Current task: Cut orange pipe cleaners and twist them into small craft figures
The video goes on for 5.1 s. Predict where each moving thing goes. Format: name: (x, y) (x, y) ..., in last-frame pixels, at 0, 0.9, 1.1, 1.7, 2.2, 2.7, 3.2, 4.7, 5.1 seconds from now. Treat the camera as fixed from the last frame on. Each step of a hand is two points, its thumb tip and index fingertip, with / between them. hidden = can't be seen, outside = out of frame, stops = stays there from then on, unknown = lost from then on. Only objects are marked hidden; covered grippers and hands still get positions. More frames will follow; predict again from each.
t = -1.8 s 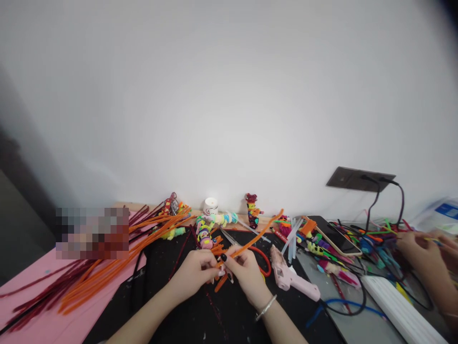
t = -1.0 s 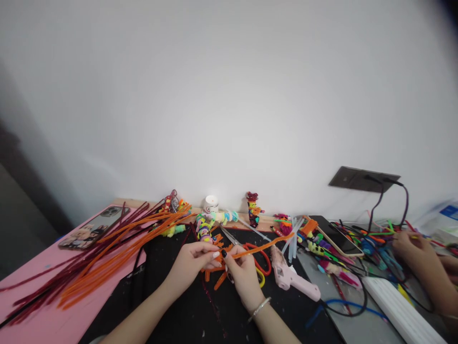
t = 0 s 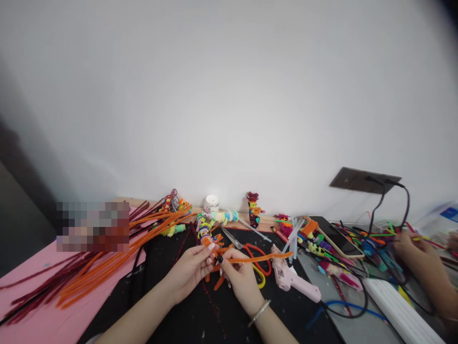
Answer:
orange pipe cleaner: (242, 260) (237, 255) (234, 258) (233, 258) (236, 256) (234, 256) (231, 255) (232, 255) (230, 257)
left hand: (216, 246)/(216, 249) (228, 277)/(217, 289) (226, 289)/(215, 302) (227, 280)/(215, 293) (225, 266)/(215, 282) (223, 267)/(220, 274) (226, 271)/(222, 284) (222, 258)/(225, 254) (220, 260)/(222, 257)
right hand: (219, 257)/(223, 269) (227, 253)/(234, 272) (224, 258)/(228, 277) (218, 259)/(229, 276) (231, 248)/(236, 268) (227, 253)/(232, 274) (226, 254)/(229, 272) (231, 252)/(237, 263) (228, 253)/(234, 266)

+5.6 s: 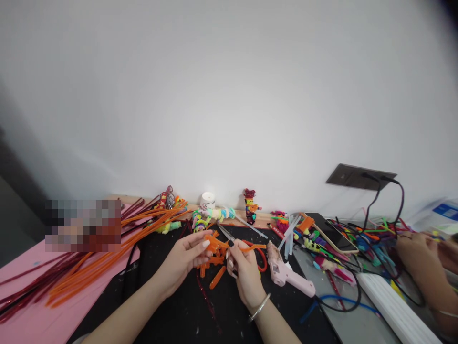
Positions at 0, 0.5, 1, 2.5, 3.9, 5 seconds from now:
orange pipe cleaner: (220, 246) (213, 246) (206, 245) (217, 255) (213, 266) (210, 266)
left hand: (211, 243)/(211, 236) (211, 239)/(211, 247) (210, 243)/(209, 249) (218, 261)/(208, 282) (218, 275)/(206, 286) (215, 260)/(219, 251)
right hand: (229, 243)/(231, 257) (222, 247)/(221, 261) (213, 254)/(214, 270) (221, 246)/(224, 270) (219, 259)/(225, 271) (221, 258)/(225, 265)

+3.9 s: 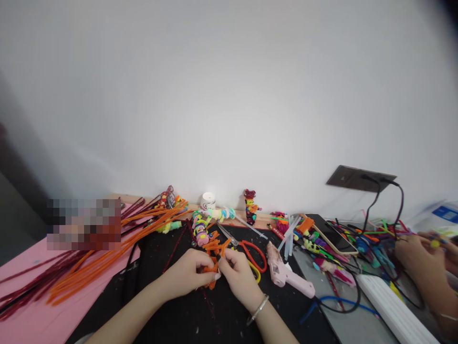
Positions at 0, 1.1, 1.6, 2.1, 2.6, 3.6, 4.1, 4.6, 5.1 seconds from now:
orange pipe cleaner: (214, 267) (211, 266) (209, 267) (213, 270) (208, 263) (202, 246) (200, 244) (206, 267) (220, 252)
left hand: (218, 275)/(207, 286) (216, 260)/(220, 251) (214, 256)/(216, 255) (218, 266)/(222, 253) (214, 254)/(213, 255) (216, 247)/(213, 260) (214, 244)/(205, 258) (216, 283)/(209, 291) (220, 267)/(211, 275)
right hand: (220, 259)/(226, 271) (222, 258)/(225, 265) (224, 252)/(226, 260) (227, 249)/(230, 258) (222, 254)/(223, 268) (213, 253)/(212, 271) (216, 252)/(216, 271) (214, 258)/(220, 281) (227, 243)/(230, 263)

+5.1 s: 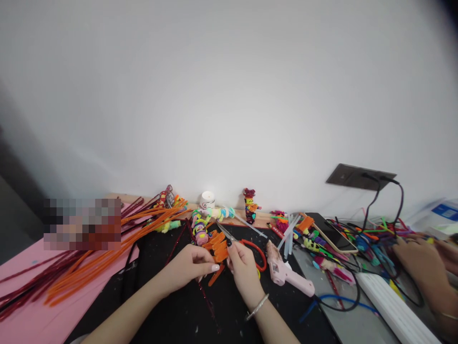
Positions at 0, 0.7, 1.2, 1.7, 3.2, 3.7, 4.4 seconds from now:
orange pipe cleaner: (220, 251) (217, 249) (214, 256) (209, 236) (195, 218) (201, 227) (199, 229)
scissors with red and yellow handles: (243, 247) (243, 247) (243, 247) (240, 248) (228, 267) (229, 265) (223, 262)
left hand: (219, 266)/(210, 275) (215, 258)/(209, 272) (213, 248)/(207, 254) (207, 236)/(203, 234) (198, 228)/(191, 231) (202, 234)/(195, 239) (200, 235)/(197, 238)
right hand: (227, 242)/(230, 262) (226, 244)/(227, 263) (222, 250)/(229, 265) (245, 260)/(243, 243) (223, 261)/(226, 289) (222, 259)/(225, 285) (211, 265)/(225, 280)

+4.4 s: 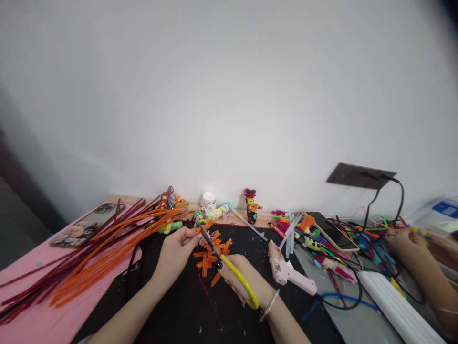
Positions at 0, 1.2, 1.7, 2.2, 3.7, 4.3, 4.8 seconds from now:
orange pipe cleaner: (201, 229) (195, 223) (199, 229) (197, 228) (190, 226) stops
left hand: (202, 235)/(199, 239) (197, 228)/(193, 224) (202, 234)/(197, 228) (203, 232)/(203, 232) (197, 227)/(190, 229) stops
right hand: (213, 265)/(227, 279) (222, 260)/(228, 287) (222, 257)/(227, 286) (222, 256)/(226, 285) unknown

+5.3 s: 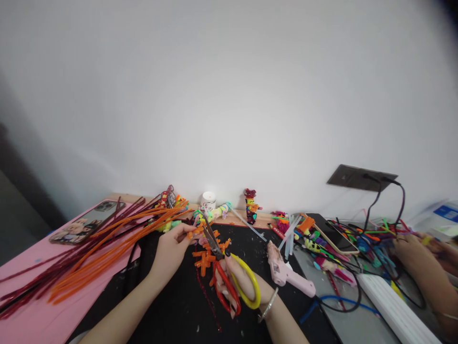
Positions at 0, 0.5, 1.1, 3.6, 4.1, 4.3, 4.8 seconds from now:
scissors with red and yellow handles: (225, 265) (226, 265) (225, 264) (264, 243) stops
multicolored striped pipe cleaner figure: hidden hidden hidden (195, 208) (187, 205) stops
left hand: (199, 231)/(196, 231) (203, 228)/(192, 234) (198, 231)/(194, 236) (187, 210)/(192, 207) (200, 211)/(208, 208) (202, 234)/(203, 227) (176, 228)/(188, 232)
right hand: (225, 251)/(220, 288) (226, 251)/(219, 285) (227, 246)/(219, 283) (264, 232)/(250, 249) (262, 232)/(248, 249) unknown

